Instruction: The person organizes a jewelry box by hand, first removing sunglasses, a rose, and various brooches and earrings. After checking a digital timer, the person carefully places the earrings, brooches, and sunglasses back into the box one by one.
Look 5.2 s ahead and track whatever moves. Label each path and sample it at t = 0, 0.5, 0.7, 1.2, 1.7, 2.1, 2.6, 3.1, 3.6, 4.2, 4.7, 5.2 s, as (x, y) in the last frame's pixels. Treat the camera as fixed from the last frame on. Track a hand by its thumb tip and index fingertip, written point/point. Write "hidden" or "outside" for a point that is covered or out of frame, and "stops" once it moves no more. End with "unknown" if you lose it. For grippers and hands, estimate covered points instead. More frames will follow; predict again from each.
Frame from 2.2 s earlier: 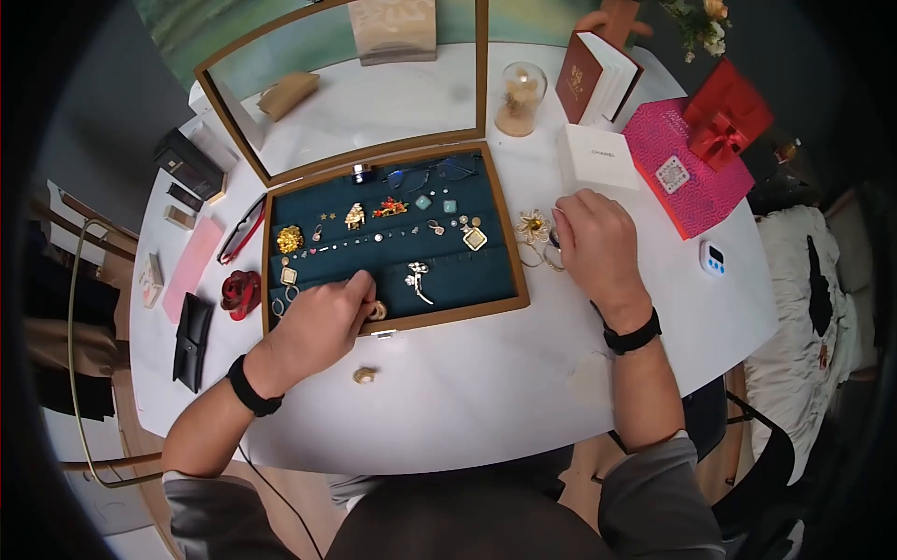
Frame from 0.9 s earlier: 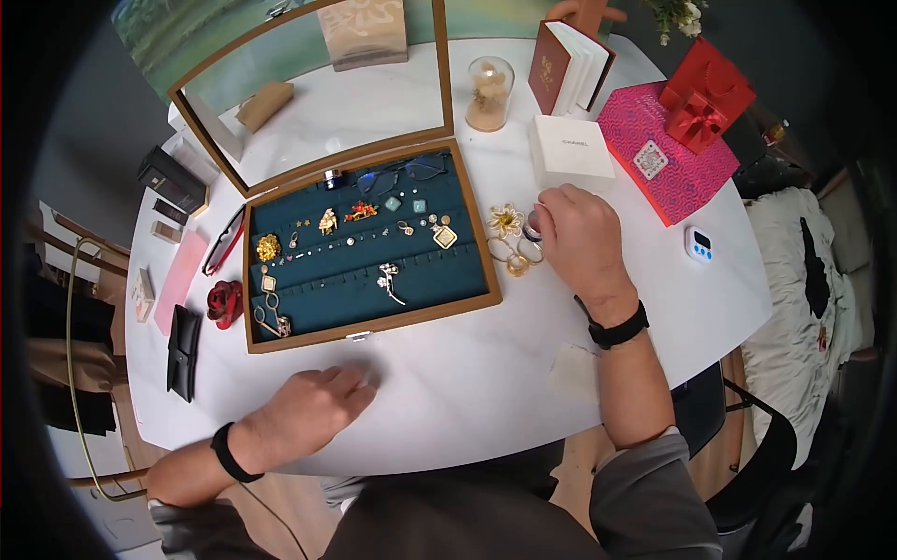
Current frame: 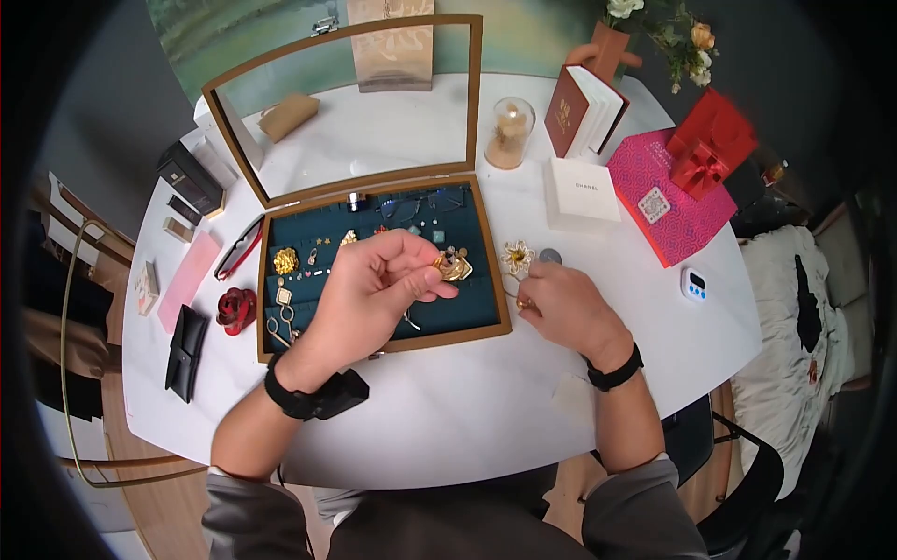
chunky gold hoop earring: (451, 266) (443, 251) (423, 234) (371, 216) (381, 228) (382, 219) (381, 214) (383, 215) (373, 213) (383, 212) stops
left hand: (435, 276)/(439, 267) (422, 256)/(430, 239) (398, 244)/(408, 226) (352, 227)/(359, 212) (369, 233)/(375, 222) (365, 224)/(373, 214) (358, 219)/(366, 212) (366, 220)/(386, 195) (368, 217)/(391, 184) (368, 221)/(380, 207) stops
right hand: (527, 309)/(531, 303) (524, 301)/(527, 300) (518, 280)/(520, 279) (381, 231)/(376, 212) (382, 238)/(374, 223) (385, 225)/(377, 212) (386, 223)/(385, 207) (379, 228)/(378, 213) (383, 227)/(367, 205) (393, 217)/(394, 209) stops

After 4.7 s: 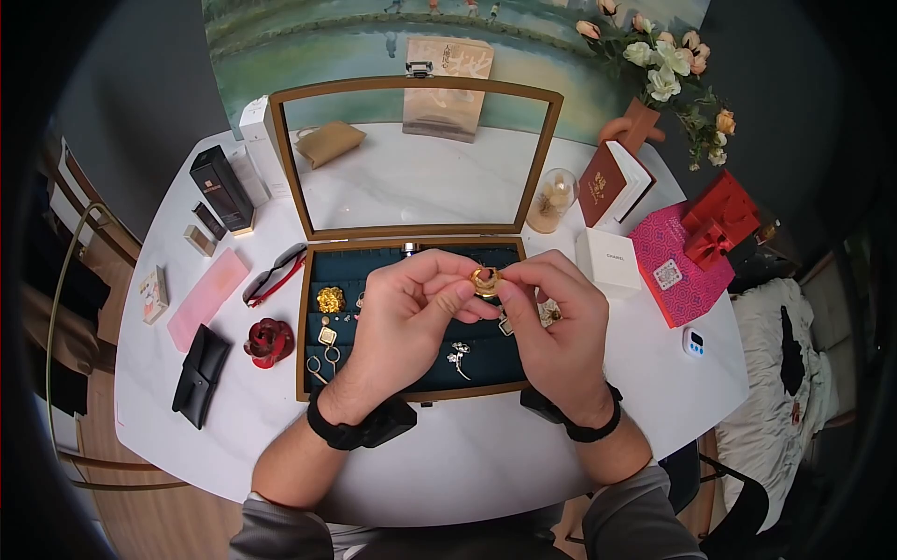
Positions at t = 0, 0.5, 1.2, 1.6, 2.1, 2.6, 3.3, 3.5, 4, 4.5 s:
chunky gold hoop earring: (485, 283) (488, 281) (484, 287) (487, 290) (487, 289) (485, 276) (559, 258) hidden hidden hidden
silver flower brooch: (458, 358) (458, 358) (458, 358) (458, 358) (458, 358) (458, 358) (458, 358) (458, 358) (460, 371) (464, 332)
left hand: (466, 281)/(483, 271) (470, 284)/(487, 270) (471, 283)/(484, 274) (473, 287)/(487, 277) (470, 287)/(485, 276) (465, 277)/(480, 265) (464, 297)/(473, 282) (438, 319)/(446, 297) (446, 355)/(463, 343) (464, 340)/(469, 330)
right hand: (503, 289)/(505, 278) (505, 288)/(508, 285) (492, 299)/(498, 290) (495, 299)/(503, 296) (502, 288)/(503, 288) (501, 289)/(498, 278) (571, 268)/(572, 259) (587, 306)/(587, 311) (559, 348)/(559, 345) (477, 362)/(482, 359)

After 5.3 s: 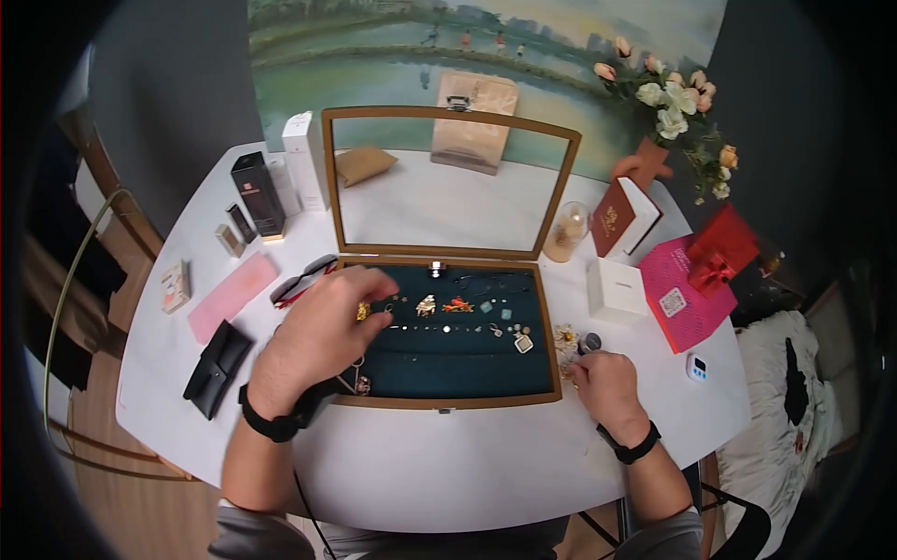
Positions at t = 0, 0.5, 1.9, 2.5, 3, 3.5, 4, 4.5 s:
thin hoop earrings: hidden hidden hidden hidden (534, 354) (587, 360) stops
rose-gold ornate brooch: (362, 384) (362, 384) hidden (402, 379) (518, 340) (527, 339) (536, 337) (543, 336)
left hand: (382, 321)/(388, 296) (345, 384)/(361, 354) (380, 388)/(390, 381) (391, 374)/(393, 368) (530, 353)/(533, 345) (563, 340)/(563, 332) (523, 352)/(531, 346) (540, 334)/(538, 323)
right hand: (574, 370)/(579, 371) (525, 345)/(537, 341) (525, 346)/(539, 344) (527, 344)/(540, 342) (549, 336)/(548, 332) (601, 320)/(600, 320) (584, 327)/(580, 329) (586, 316)/(582, 313)

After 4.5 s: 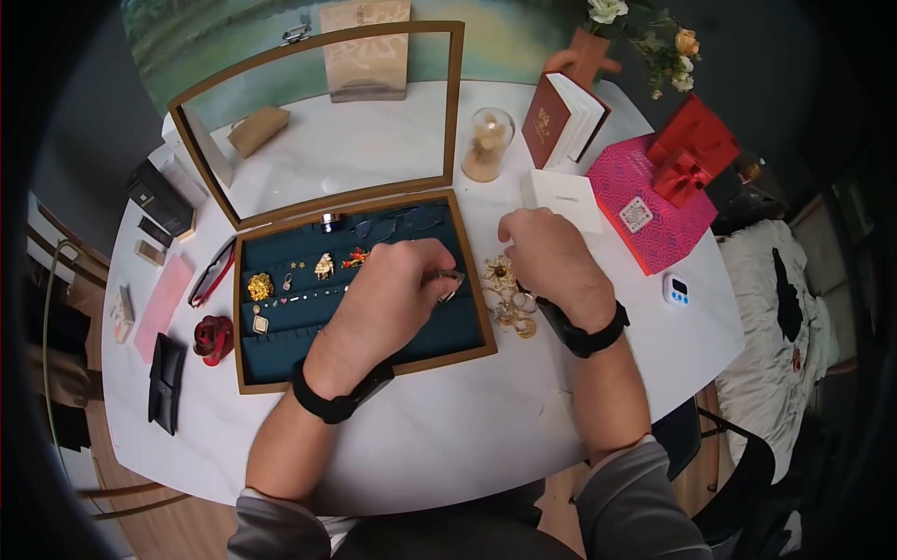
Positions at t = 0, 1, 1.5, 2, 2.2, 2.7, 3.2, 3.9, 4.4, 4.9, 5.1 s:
rose-gold ornate brooch: (450, 284) (449, 248) (451, 230) (446, 219) (445, 217) (444, 219) (428, 209) (436, 218) (445, 221) (475, 242) hidden
left hand: (446, 282)/(444, 268) (438, 242)/(449, 226) (439, 244)/(453, 213) (435, 234)/(441, 204) (439, 235)/(441, 202) (437, 233)/(439, 206) (424, 222)/(422, 194) (432, 230)/(434, 205) (438, 233)/(438, 207) (440, 255)/(438, 232) (414, 282)/(421, 248)
right hand: (516, 246)/(511, 243) (457, 249)/(464, 244) (470, 225)/(469, 226) (456, 235)/(456, 207) (458, 232)/(455, 206) (456, 232)/(455, 211) (469, 219)/(455, 173) (451, 231)/(451, 207) (451, 228)/(454, 211) (477, 251)/(471, 239) (507, 260)/(499, 261)

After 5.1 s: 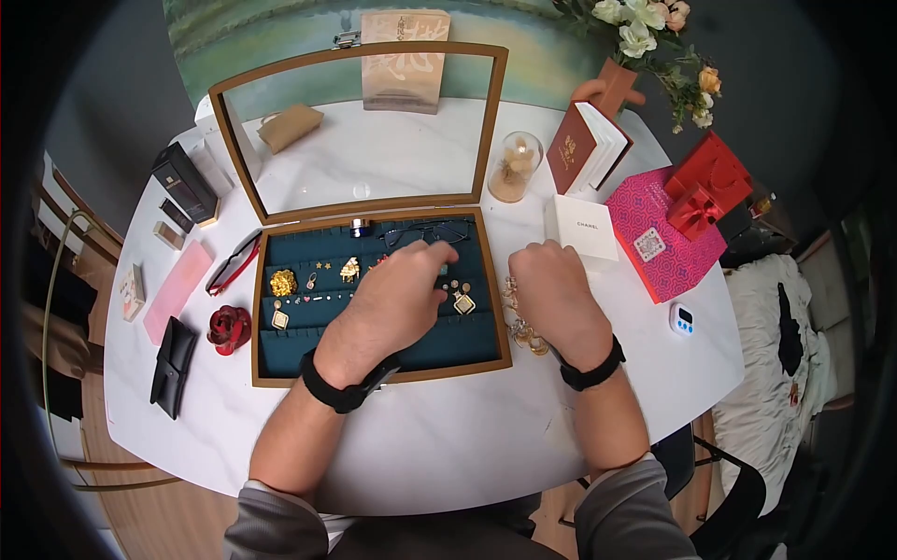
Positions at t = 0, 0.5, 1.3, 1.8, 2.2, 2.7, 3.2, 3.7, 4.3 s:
left hand: (441, 293)/(450, 261) (414, 300)/(435, 278) (411, 279)/(419, 278) (473, 282)/(477, 281) (421, 281)/(432, 268) (401, 293)/(407, 282) (400, 286)/(402, 283) (409, 266)/(414, 260) (487, 281)/(492, 280)
right hand: (529, 279)/(521, 280) (500, 285)/(498, 280) (472, 292)/(469, 283) (528, 277)/(525, 275) (467, 283)/(464, 281) (457, 282)/(452, 285) (474, 252)/(473, 255) (520, 299)/(514, 297) (547, 283)/(545, 282)

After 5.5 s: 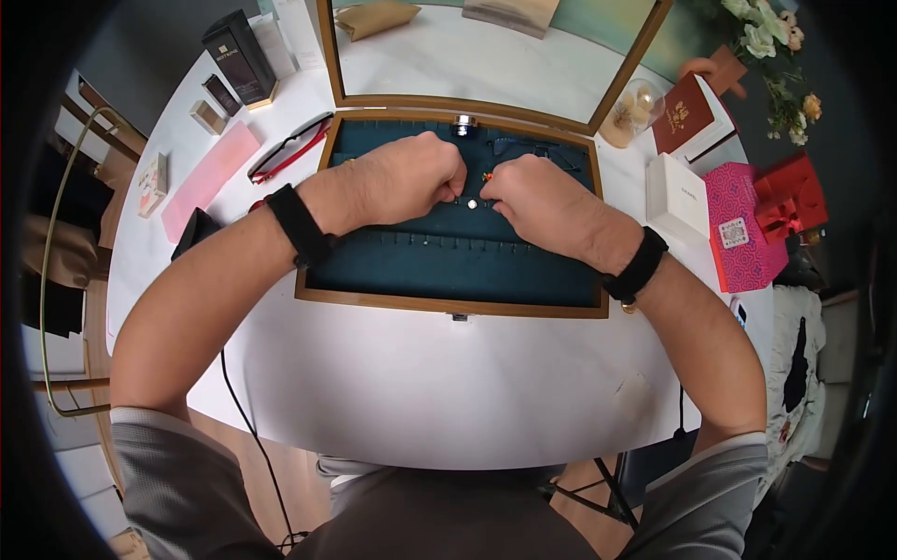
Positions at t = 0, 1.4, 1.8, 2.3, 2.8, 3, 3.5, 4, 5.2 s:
left hand: (441, 197)/(447, 193) (447, 198)/(448, 195) (445, 195)/(448, 191) (522, 188)/(519, 182) (630, 266)/(625, 265) (630, 268)/(625, 266) (630, 248)/(626, 247) (632, 261)/(627, 259) (596, 399)/(607, 388)
right hand: (503, 208)/(495, 201) (603, 185)/(592, 179) (630, 229)/(621, 227) (642, 247)/(634, 246) (655, 270)/(649, 266) (656, 265)/(649, 261) (662, 266)/(654, 261) (664, 273)/(656, 268) (635, 450)/(650, 412)

